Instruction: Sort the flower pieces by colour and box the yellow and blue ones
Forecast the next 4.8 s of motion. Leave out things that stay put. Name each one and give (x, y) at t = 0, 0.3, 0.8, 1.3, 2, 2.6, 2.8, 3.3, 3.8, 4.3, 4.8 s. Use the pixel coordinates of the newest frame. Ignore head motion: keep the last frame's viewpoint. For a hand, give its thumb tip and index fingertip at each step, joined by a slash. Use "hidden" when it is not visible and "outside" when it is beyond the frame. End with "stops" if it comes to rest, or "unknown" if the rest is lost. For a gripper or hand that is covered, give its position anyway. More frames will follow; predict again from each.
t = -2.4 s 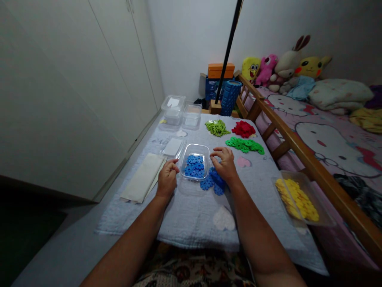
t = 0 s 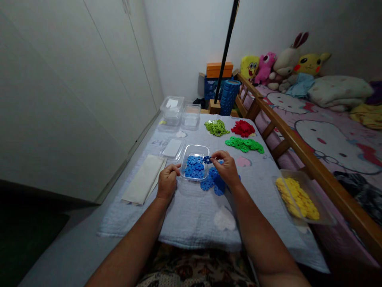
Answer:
blue flower piece: (207, 159) (197, 166) hidden hidden hidden hidden hidden hidden hidden hidden hidden
blue flower piece: hidden hidden hidden (221, 164) (220, 156) (201, 164) hidden hidden hidden hidden hidden
right hand: (212, 158)/(212, 159) (201, 164)/(198, 164) (206, 161)/(202, 159) (223, 164)/(223, 162) (222, 156)/(224, 157) (207, 163)/(205, 163) (206, 164)/(205, 163) (205, 164)/(203, 165) (228, 161)/(227, 160) (230, 180)/(230, 173) (230, 173)/(232, 175)

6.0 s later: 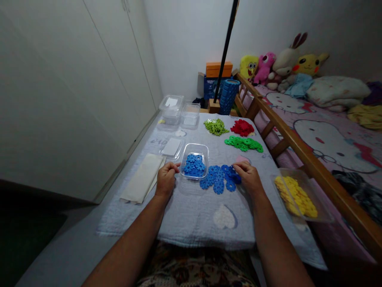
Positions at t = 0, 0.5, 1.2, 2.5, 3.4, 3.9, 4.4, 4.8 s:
blue flower piece: (231, 169) (218, 166) (198, 166) hidden hidden hidden hidden hidden
blue flower piece: hidden hidden hidden hidden (226, 167) (219, 159) (201, 164) (199, 166)
right hand: (234, 166)/(231, 167) (221, 164)/(220, 165) (202, 164)/(199, 164) (223, 158)/(220, 156) (227, 168)/(224, 166) (222, 160)/(223, 160) (204, 163)/(203, 165) (204, 163)/(200, 163)

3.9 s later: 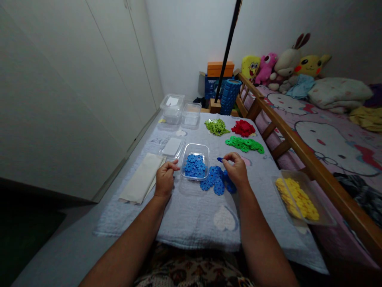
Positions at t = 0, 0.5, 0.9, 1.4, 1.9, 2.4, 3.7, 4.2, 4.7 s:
blue flower piece: (220, 159) (201, 165) (199, 166) hidden hidden hidden hidden hidden hidden
left hand: (175, 169)/(176, 171) (175, 170)/(177, 172) (177, 169)/(178, 170) (186, 171)/(182, 163) (194, 177)/(188, 164) stops
right hand: (224, 160)/(224, 161) (205, 164)/(204, 165) (205, 164)/(201, 164) (223, 159)/(220, 158) (214, 171)/(215, 167) (216, 166)/(216, 165) (209, 162)/(206, 162) (220, 172)/(218, 167) (220, 168)/(219, 167)

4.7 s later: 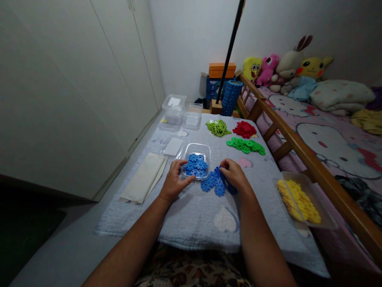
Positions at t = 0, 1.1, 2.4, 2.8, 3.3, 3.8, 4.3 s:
blue flower piece: (218, 170) (220, 169) (221, 168) (220, 161) (200, 163) hidden hidden
right hand: (221, 169)/(220, 168) (221, 170)/(221, 167) (223, 167)/(223, 165) (223, 161)/(224, 162) (203, 163)/(201, 164) (215, 162)/(212, 159) (219, 171)/(220, 166)

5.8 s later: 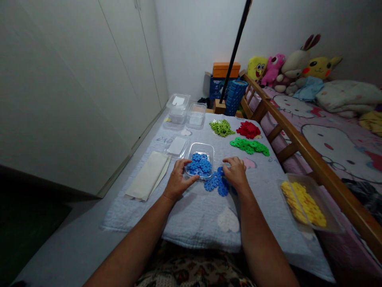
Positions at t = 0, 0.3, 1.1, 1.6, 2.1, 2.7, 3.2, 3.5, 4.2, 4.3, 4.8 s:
blue flower piece: (221, 170) (222, 170) (212, 160) (206, 165) hidden hidden hidden hidden hidden hidden hidden
bunch of blue flower pieces: (220, 183) (220, 183) (220, 183) (220, 183) (220, 183) (220, 183) (220, 183) (220, 183) (225, 178) (226, 176) (227, 173)
right hand: (225, 165)/(222, 162) (224, 170)/(222, 168) (217, 163)/(216, 165) (212, 163)/(209, 163) (217, 164)/(214, 163) (231, 173)/(231, 169) (227, 168)/(226, 166) (229, 175)/(232, 168) (209, 182)/(212, 171) (211, 178)/(214, 169) (223, 167)/(220, 166)

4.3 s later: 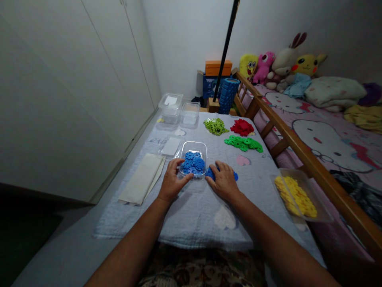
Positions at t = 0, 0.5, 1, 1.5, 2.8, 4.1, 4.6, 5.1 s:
blue flower piece: hidden hidden hidden hidden (212, 165) (200, 163) hidden hidden
right hand: (207, 177)/(209, 167) (218, 165)/(215, 165) (207, 155)/(204, 154) (205, 157)/(202, 157) (213, 164)/(215, 161) (205, 163)/(201, 162) (218, 162)/(218, 159) (215, 168)/(216, 164)

